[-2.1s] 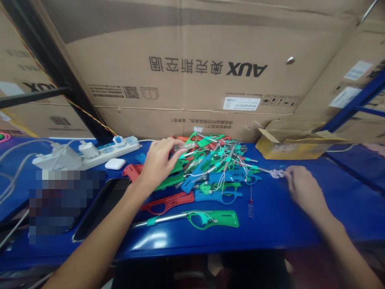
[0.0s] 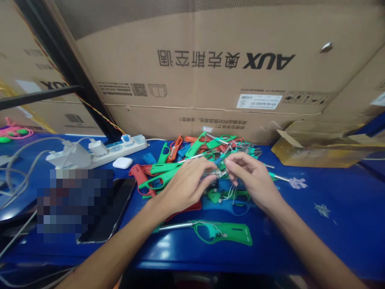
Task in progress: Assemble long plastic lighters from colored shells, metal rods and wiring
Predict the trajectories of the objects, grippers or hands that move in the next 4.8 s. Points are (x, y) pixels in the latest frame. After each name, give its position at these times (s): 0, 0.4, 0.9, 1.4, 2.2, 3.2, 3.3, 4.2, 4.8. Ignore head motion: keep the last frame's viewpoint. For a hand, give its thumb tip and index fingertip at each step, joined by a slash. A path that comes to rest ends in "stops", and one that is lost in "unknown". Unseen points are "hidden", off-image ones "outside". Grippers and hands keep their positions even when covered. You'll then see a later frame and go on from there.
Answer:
clear lighter fuel tank: (215, 173) (215, 172) (214, 173) (214, 172) (218, 172) (248, 225) (245, 224) (239, 230) (239, 242)
left hand: (215, 178)/(217, 170) (215, 176)/(217, 170) (215, 176)/(218, 171) (213, 175)/(217, 171) (214, 177)/(219, 169) (222, 231)/(217, 225) (219, 229)/(215, 225) (212, 217)/(211, 222) (211, 238)/(218, 240)
right hand: (226, 162)/(226, 165) (225, 167)/(224, 169) (223, 168)/(222, 171) (222, 171)/(222, 175) (227, 167)/(221, 162) (244, 227)/(244, 223) (242, 229)/(241, 225) (234, 234)/(230, 229) (227, 246)/(225, 240)

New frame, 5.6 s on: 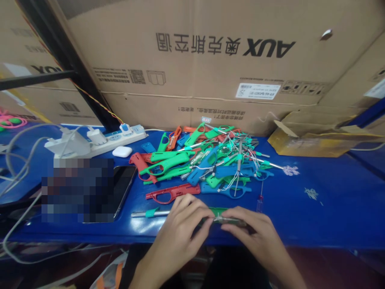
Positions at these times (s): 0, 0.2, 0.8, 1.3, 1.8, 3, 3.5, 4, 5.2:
green lighter shell with metal rod and wiring: (212, 214) (211, 214) (210, 215) (211, 215) (211, 217) (208, 223) (209, 219) (209, 218) (210, 216)
left hand: (211, 220)/(217, 222) (211, 220)/(217, 223) (213, 222)/(216, 225) (211, 219)/(215, 224) (212, 221)/(215, 226) (212, 234)/(213, 213) (210, 230)/(211, 209) (210, 228)/(212, 207) (209, 227)/(220, 214)
right hand: (222, 227)/(220, 221) (222, 228)/(219, 223) (221, 228)/(218, 222) (223, 228)/(219, 224) (220, 230)/(216, 223) (221, 219)/(217, 214) (223, 220)/(218, 217) (225, 219)/(215, 215) (226, 219)/(216, 219)

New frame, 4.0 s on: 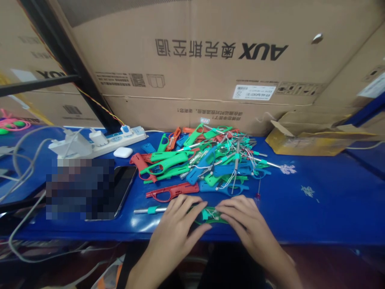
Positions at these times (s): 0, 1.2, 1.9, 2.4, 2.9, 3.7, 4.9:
left hand: (208, 225)/(210, 205) (207, 223)/(218, 211) (192, 219)/(195, 200) (193, 219)/(196, 208) (195, 220)/(196, 209) (192, 215)/(198, 210) (198, 219)/(193, 216)
right hand: (223, 216)/(213, 212) (224, 216)/(214, 216) (215, 230)/(207, 208) (211, 231)/(205, 209) (214, 220)/(205, 208) (213, 220)/(206, 212) (213, 222)/(206, 212)

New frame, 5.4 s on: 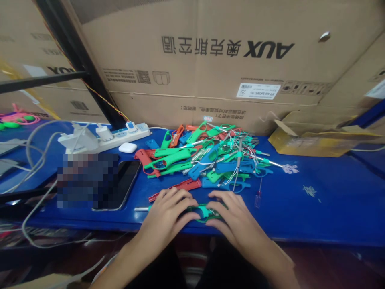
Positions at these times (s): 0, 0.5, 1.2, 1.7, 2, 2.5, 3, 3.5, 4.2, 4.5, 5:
clear lighter fuel tank: hidden hidden (216, 213) (218, 212) (218, 212) (218, 212) hidden hidden (223, 206) hidden hidden
green lighter shell half: (169, 161) (169, 161) (169, 161) (169, 161) (169, 161) (169, 161) (169, 161) (169, 161) (170, 159) (169, 163) (186, 184)
left hand: (199, 215)/(198, 208) (197, 213)/(196, 207) (185, 206)/(186, 209) (188, 202)/(185, 207) (185, 204)/(194, 200) (183, 208)/(198, 207) (181, 205)/(198, 206) (184, 206)/(196, 203) (172, 171)/(167, 157) (169, 168)/(168, 160) (184, 194)/(186, 179)
right hand: (208, 222)/(206, 210) (208, 221)/(205, 210) (209, 221)/(205, 212) (211, 218)/(207, 210) (210, 217)/(207, 211) (210, 218)/(207, 211) (210, 217)/(206, 211) (211, 214)/(206, 204) (210, 216)/(212, 188) (207, 221)/(205, 197) (205, 222)/(204, 204)

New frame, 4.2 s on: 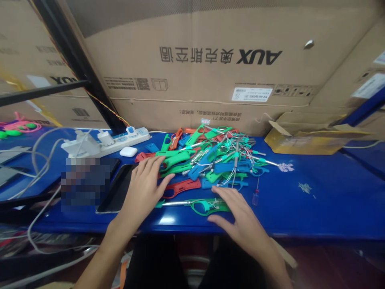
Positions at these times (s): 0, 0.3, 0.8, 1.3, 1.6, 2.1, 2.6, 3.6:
green lighter shell with metal rod and wiring: (206, 206) (206, 206) (205, 208) (206, 209) (206, 209) stops
green lighter shell half: (170, 161) (169, 166) (186, 185) (202, 218) (199, 221) (199, 221) (194, 202) (211, 203)
left hand: (172, 173)/(167, 159) (169, 171)/(168, 163) (184, 195)/(186, 181) (200, 230)/(211, 206) (195, 232)/(207, 208) (195, 230)/(207, 208) (190, 216)/(189, 192) (192, 208)/(195, 197)
right hand: (210, 216)/(211, 189) (207, 220)/(205, 197) (205, 222)/(204, 204) (210, 219)/(206, 209) (210, 221)/(207, 209) (211, 221)/(208, 209) (206, 221)/(208, 202) (228, 209)/(223, 199)

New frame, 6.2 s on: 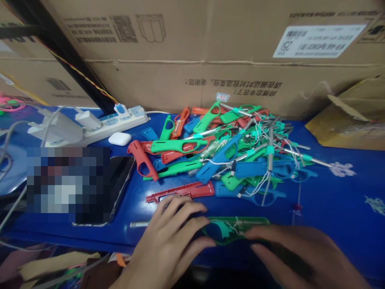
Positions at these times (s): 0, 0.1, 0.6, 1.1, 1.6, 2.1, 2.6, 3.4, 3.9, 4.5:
green lighter shell half: hidden hidden hidden hidden hidden outside (239, 236) (231, 227) (230, 227) (230, 220)
left hand: (211, 238)/(211, 225) (211, 238)/(211, 226) (212, 238)/(210, 225) (212, 236)/(211, 222) (212, 235)/(212, 223) (215, 234)/(217, 224) (189, 234)/(204, 209) (189, 221)/(199, 220) (187, 226)/(197, 227) (197, 222)/(200, 216)
right hand: (256, 248)/(244, 239) (242, 239)/(228, 229) (234, 232)/(217, 224) (234, 233)/(218, 222) (233, 241)/(217, 220) (243, 233)/(229, 215) (272, 239)/(257, 218) (256, 238)/(246, 220) (261, 237)/(252, 218) (257, 230)/(250, 210)

